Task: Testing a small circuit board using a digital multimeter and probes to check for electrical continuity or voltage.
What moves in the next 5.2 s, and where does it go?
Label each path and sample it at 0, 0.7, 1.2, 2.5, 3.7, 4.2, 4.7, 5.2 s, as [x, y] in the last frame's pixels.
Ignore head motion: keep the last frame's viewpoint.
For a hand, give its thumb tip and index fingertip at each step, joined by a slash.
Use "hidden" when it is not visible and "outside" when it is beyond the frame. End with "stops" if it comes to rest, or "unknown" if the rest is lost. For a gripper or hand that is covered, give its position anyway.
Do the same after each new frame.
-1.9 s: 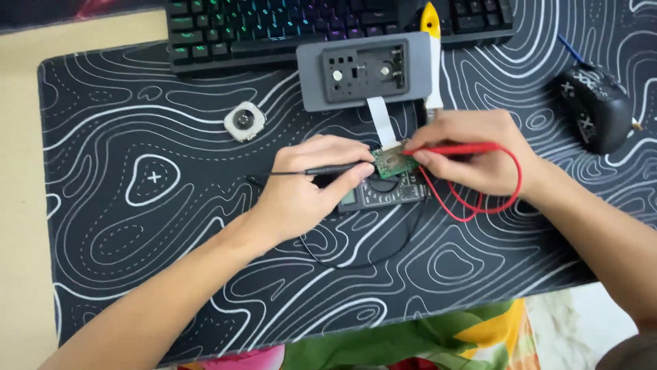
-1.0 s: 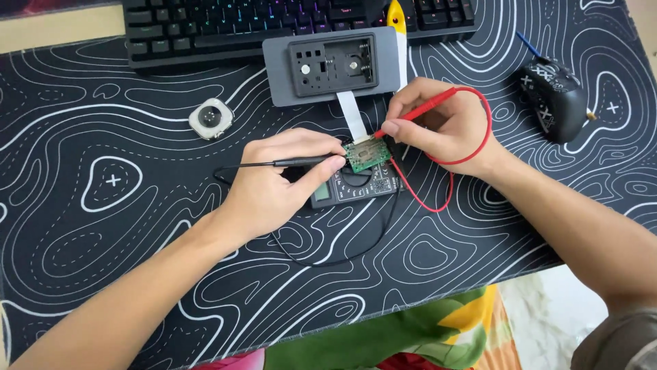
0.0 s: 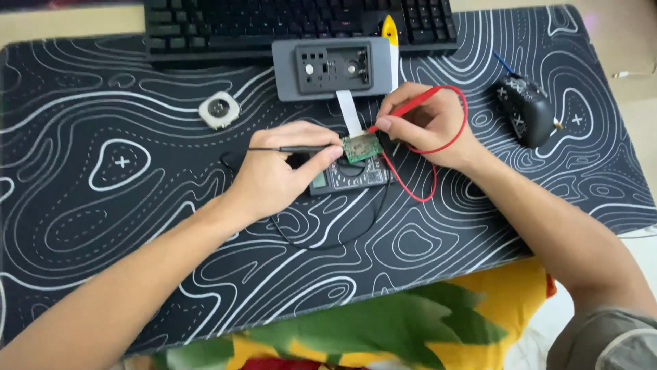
red multimeter probe: [404, 109] [406, 114] [408, 116] [402, 118] [404, 126] [410, 124] stops
right hand: [376, 119]/[377, 116] [378, 123]/[377, 117] [377, 123]/[378, 118] [372, 125]/[372, 118] [374, 130]/[373, 125] [379, 127]/[376, 122] [379, 127]/[378, 124] [382, 130]/[383, 130]

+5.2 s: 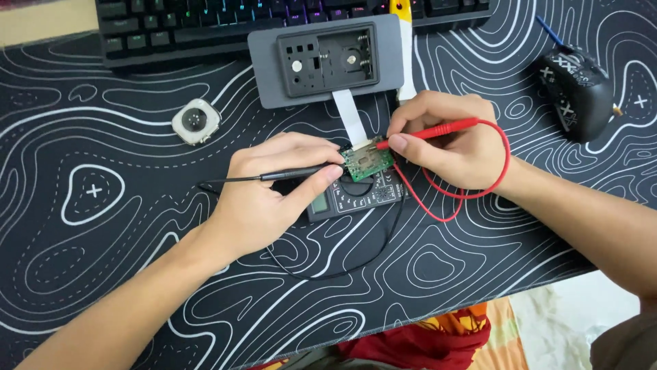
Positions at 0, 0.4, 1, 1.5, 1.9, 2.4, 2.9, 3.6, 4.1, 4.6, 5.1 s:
red multimeter probe: [429, 133] [421, 136] [420, 127] [418, 132] [408, 134] [429, 123] [427, 133] [436, 122] [432, 118] [425, 121] [426, 124]
right hand: [391, 136]/[392, 136] [384, 145]/[385, 138] [383, 138]/[383, 133] [382, 139]/[380, 137] [372, 145]/[371, 142] [391, 129]/[392, 131] [388, 136]/[389, 135] [397, 121]/[403, 132] [393, 124]/[398, 127] [387, 130]/[390, 132] [387, 130]/[393, 135]

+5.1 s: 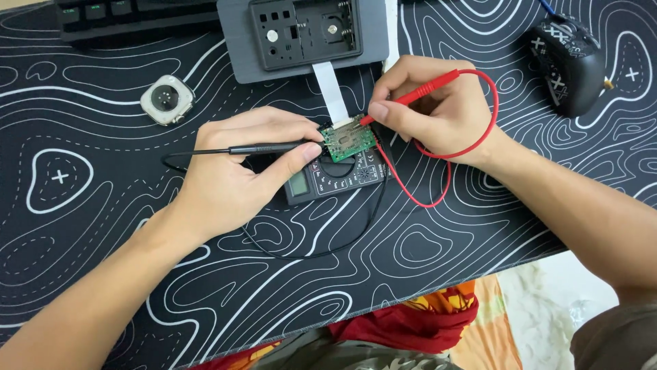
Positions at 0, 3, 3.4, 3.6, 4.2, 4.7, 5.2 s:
red multimeter probe: [411, 98] hidden [446, 162] [442, 176] [428, 129] [399, 148] [446, 127]
black digital multimeter: [335, 175] [335, 175] [339, 161] [333, 162] [329, 166] stops

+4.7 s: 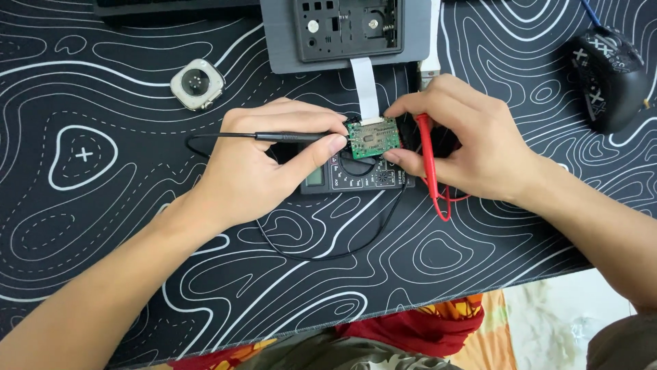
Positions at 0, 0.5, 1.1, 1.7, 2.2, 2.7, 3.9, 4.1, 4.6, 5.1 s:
red multimeter probe: [428, 154] [483, 138] [473, 115] [451, 123] [451, 115] [446, 139] [539, 71] [508, 91] [470, 112] [446, 127]
right hand: [387, 156]/[391, 114] [436, 119]/[410, 93] [437, 114]/[428, 107] [419, 126]/[415, 119] [413, 118]/[424, 122] [466, 119]/[437, 117] [499, 76]/[562, 21] [459, 106]/[491, 81] [432, 120]/[455, 107] [412, 129]/[413, 118]

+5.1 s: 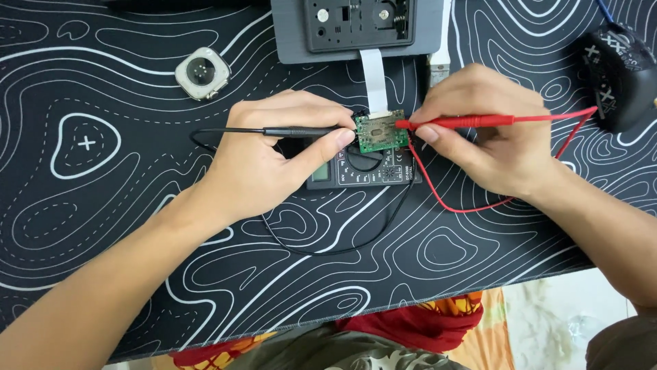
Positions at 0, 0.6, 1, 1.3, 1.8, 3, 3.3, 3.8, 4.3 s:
red multimeter probe: [456, 122] [468, 117] [456, 133] [461, 129] [465, 118] [457, 109] [440, 132] [444, 123] [440, 121]
right hand: [421, 124]/[422, 112] [423, 122]/[429, 111] [413, 136]/[407, 122] [417, 129]/[413, 121] [420, 121]/[416, 111] [410, 119]/[404, 109] [394, 142]/[388, 125] [398, 137]/[398, 115] [395, 132]/[394, 113]

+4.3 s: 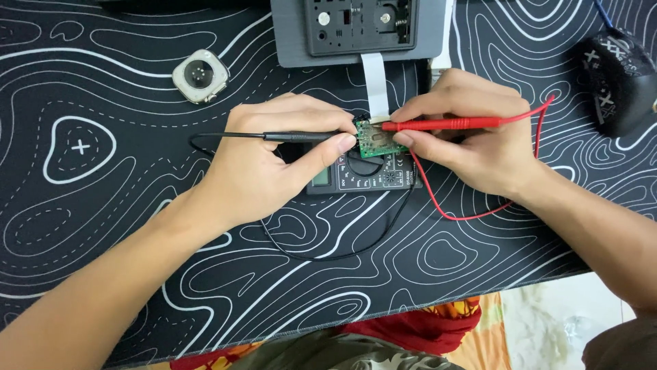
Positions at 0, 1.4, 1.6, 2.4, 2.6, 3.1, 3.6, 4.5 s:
red multimeter probe: [441, 124] hidden hidden [446, 118] [449, 115] [452, 114] [445, 120] [439, 123]

